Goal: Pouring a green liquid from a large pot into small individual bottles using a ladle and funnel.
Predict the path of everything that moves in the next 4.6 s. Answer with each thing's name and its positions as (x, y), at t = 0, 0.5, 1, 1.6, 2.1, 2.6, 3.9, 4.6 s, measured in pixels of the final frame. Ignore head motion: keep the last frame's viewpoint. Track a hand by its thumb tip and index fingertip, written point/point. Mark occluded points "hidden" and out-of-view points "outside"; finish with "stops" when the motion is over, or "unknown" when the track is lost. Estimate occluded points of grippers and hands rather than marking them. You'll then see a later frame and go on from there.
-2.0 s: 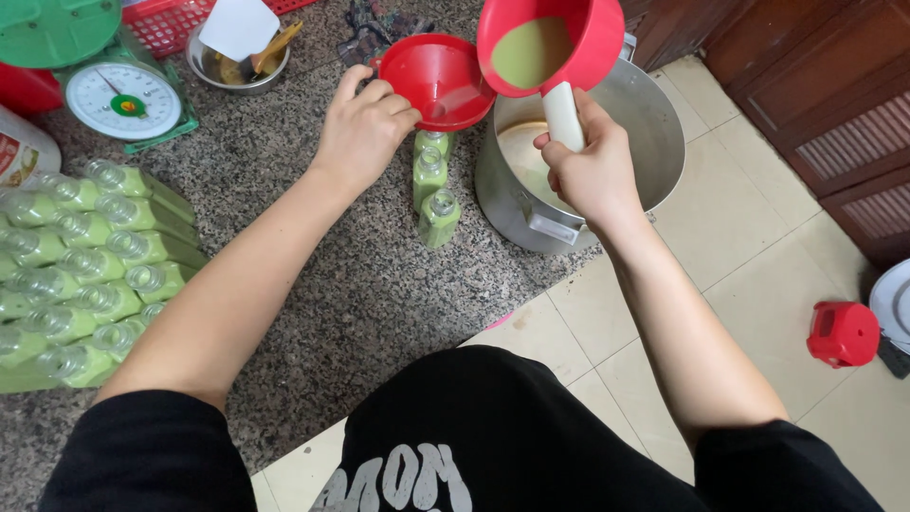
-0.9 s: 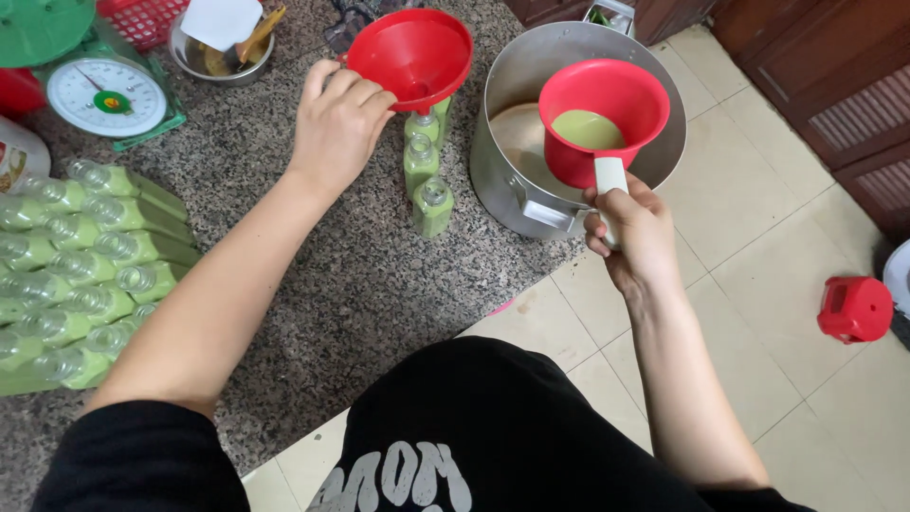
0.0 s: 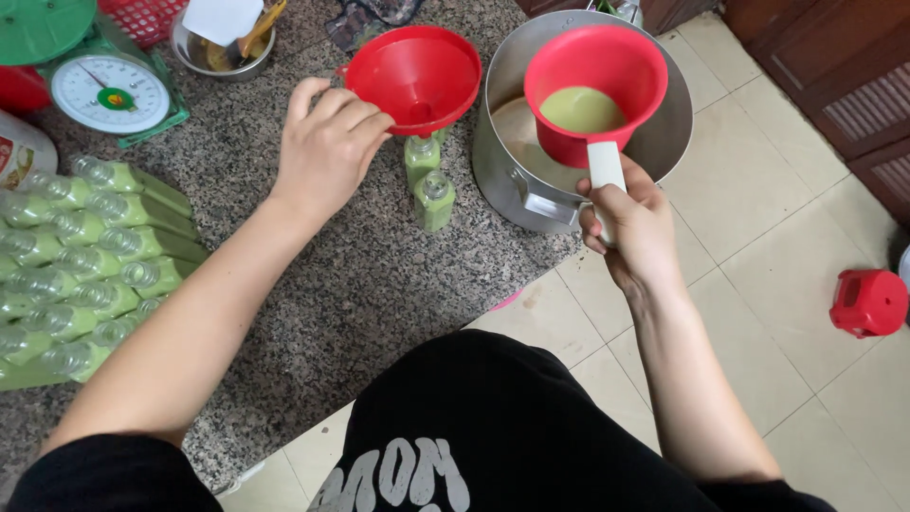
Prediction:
red plastic funnel: (414, 80) (416, 96) (417, 99) (416, 99) (416, 98) (416, 98) (411, 70) (542, 109)
red ladle with white handle: (594, 92) (528, 43) (520, 47) (522, 48) (522, 49) (521, 49) (582, 125) (571, 122)
left hand: (382, 132)/(384, 119) (377, 145)/(388, 139) (379, 146)/(390, 140) (380, 145)/(390, 138) (380, 145)/(390, 137) (380, 145)/(390, 137) (391, 134)/(391, 116) (545, 154)/(547, 139)
right hand: (598, 193)/(594, 152) (558, 171)/(558, 82) (544, 168)/(547, 81) (543, 169)/(547, 83) (542, 169)/(549, 83) (541, 170)/(548, 83) (594, 157)/(587, 152) (592, 185)/(599, 173)

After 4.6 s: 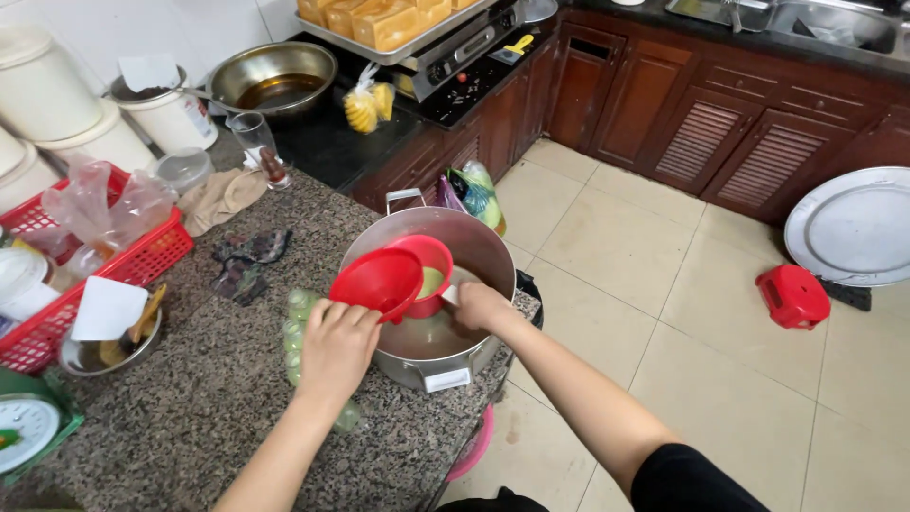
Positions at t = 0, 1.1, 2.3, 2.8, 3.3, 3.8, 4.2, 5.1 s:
red plastic funnel: (375, 284) (408, 304) (499, 215) stops
red ladle with white handle: (424, 273) (421, 260) (475, 219) stops
left hand: (378, 326)/(375, 313) (435, 327)/(435, 311) (736, 268)/(738, 250) (654, 203)/(645, 193) (645, 107)/(636, 102) (593, 74)/(581, 72) (576, 53)/(568, 51) (502, 33)/(495, 35)
right hand: (459, 317)/(463, 303) (473, 271)/(464, 256) (902, 368)/outside (818, 255)/(815, 254) (780, 166)/(775, 169) (736, 78)/(732, 81) (652, 47)/(647, 49) (533, 10)/(535, 3)

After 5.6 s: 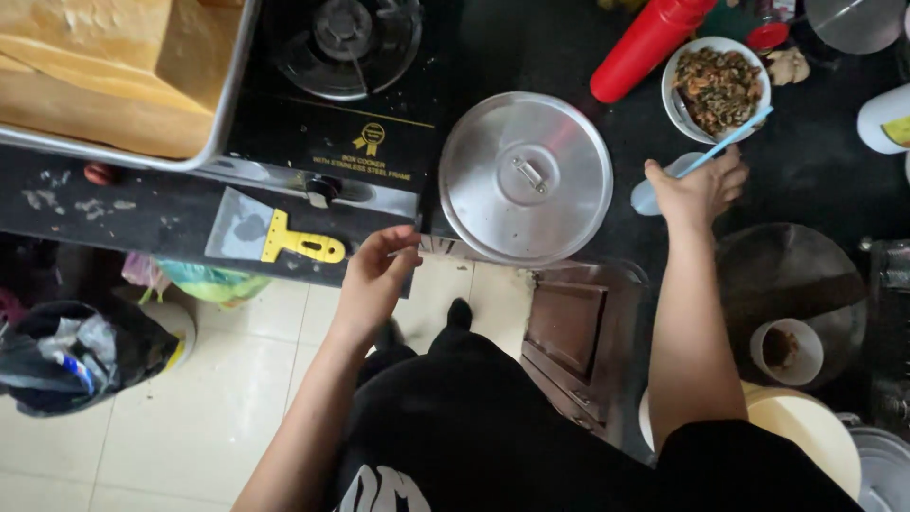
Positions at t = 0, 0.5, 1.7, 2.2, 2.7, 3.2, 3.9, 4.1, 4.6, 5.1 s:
translucent plastic cup: (668, 185) (655, 179) outside outside outside outside outside outside outside outside
light blue straw: (722, 144) (715, 140) outside outside outside outside hidden outside outside outside
left hand: (410, 252)/(409, 232) (406, 257)/(407, 239) outside outside outside outside outside outside outside outside
right hand: (653, 166)/(741, 143) (644, 177)/(710, 151) outside outside outside outside outside outside unknown

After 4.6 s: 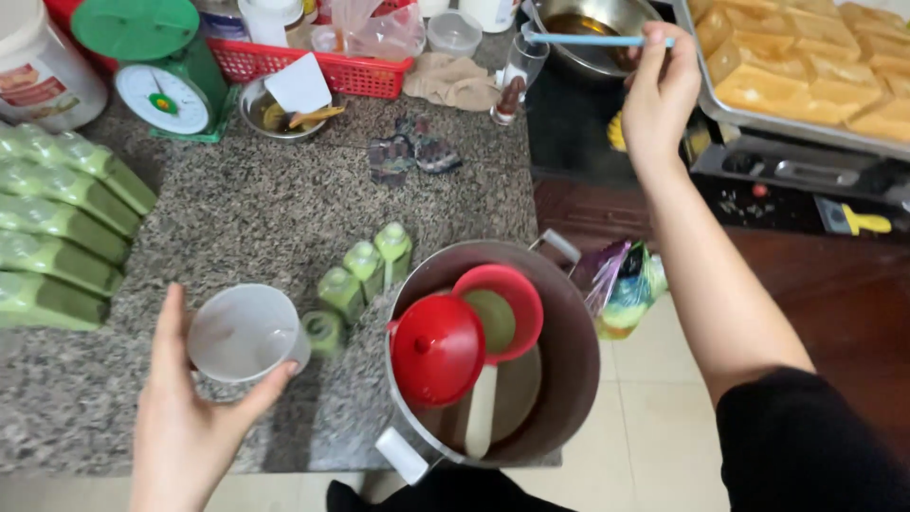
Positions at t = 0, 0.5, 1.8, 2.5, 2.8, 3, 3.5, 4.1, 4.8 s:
red ladle with white handle: (496, 311) (496, 311) (505, 292) (572, 286) (444, 315) (367, 338) (328, 337) (329, 326) (281, 343)
translucent plastic cup: (249, 334) (300, 310) (321, 417) (315, 421) (315, 409) (312, 410) (308, 420) (304, 415) (292, 406)
light blue straw: (597, 40) (523, 39) hidden hidden hidden hidden (516, 86) stops
left hand: (288, 374)/(169, 288) (337, 343)/(230, 275) (364, 453)/(284, 381) (357, 449)/(273, 392) (358, 437)/(269, 382) (357, 441)/(265, 383) (356, 441)/(261, 390) (350, 438)/(257, 388) (337, 429)/(246, 384)
right hand: (658, 29)/(645, 30) (555, 0)/(555, 6) (485, 367)/(480, 362) (596, 419)/(584, 403) (547, 478)/(528, 455) (493, 505)/(478, 473) (463, 500)/(452, 421) (467, 495)/(455, 416) outside/(434, 446)

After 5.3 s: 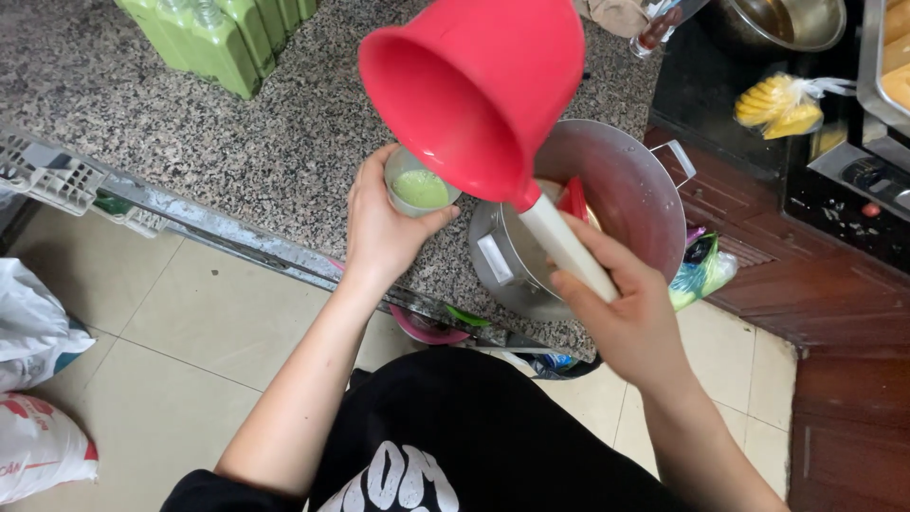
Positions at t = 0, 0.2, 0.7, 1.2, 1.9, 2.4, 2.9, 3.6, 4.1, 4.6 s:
red ladle with white handle: (472, 88) (576, 76) (551, 203) (523, 227) (547, 211) stops
translucent plastic cup: (421, 182) (419, 181) (408, 188) (409, 192) (418, 196) (411, 191) (427, 169) (563, 45) (542, 104) (568, 102)
left hand: (451, 211)/(396, 147) (448, 214)/(389, 149) (441, 218)/(382, 155) (440, 223)/(382, 157) (445, 233)/(364, 142) (434, 226)/(335, 130) (449, 212)/(346, 113) (347, 232)/(288, 195) (345, 226)/(292, 190) (388, 251)/(354, 214)
right hand: (555, 280)/(560, 223) (627, 245)/(623, 202) (627, 266)/(607, 255) (588, 272)/(575, 266) (470, 231)/(503, 141) (412, 235)/(421, 115) (425, 211)/(416, 93) (556, 46)/outside (535, 99)/(568, 61) (641, 110)/(658, 98)

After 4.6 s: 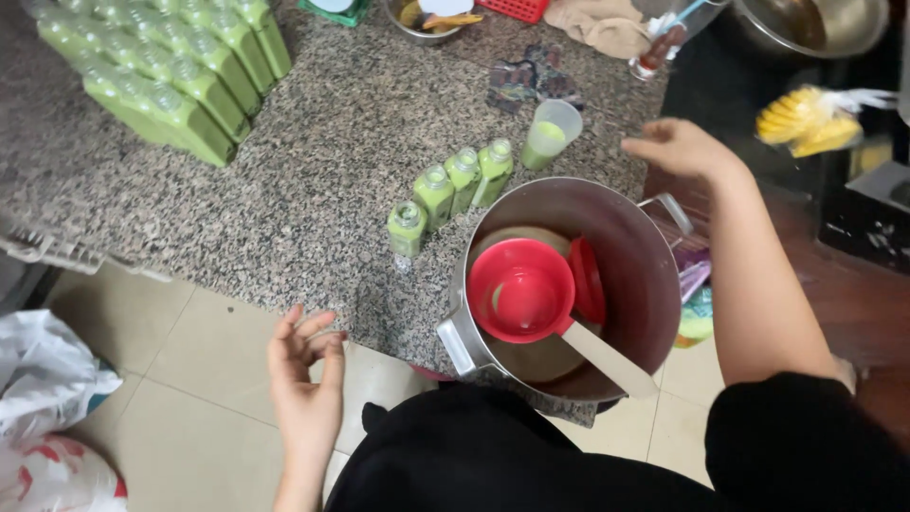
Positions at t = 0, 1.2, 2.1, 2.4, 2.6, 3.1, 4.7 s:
red plastic funnel: (586, 282) (637, 349) outside outside outside outside outside
red ladle with white handle: (522, 290) (584, 319) outside outside outside outside outside
large aluminum pot: (569, 290) (598, 330) outside outside outside outside outside
left hand: (336, 343)/(297, 308) (477, 278)/(473, 250) (730, 500)/(738, 462) outside outside outside unknown
right hand: (624, 145)/(646, 126) (745, 290)/(707, 294) outside outside outside outside outside

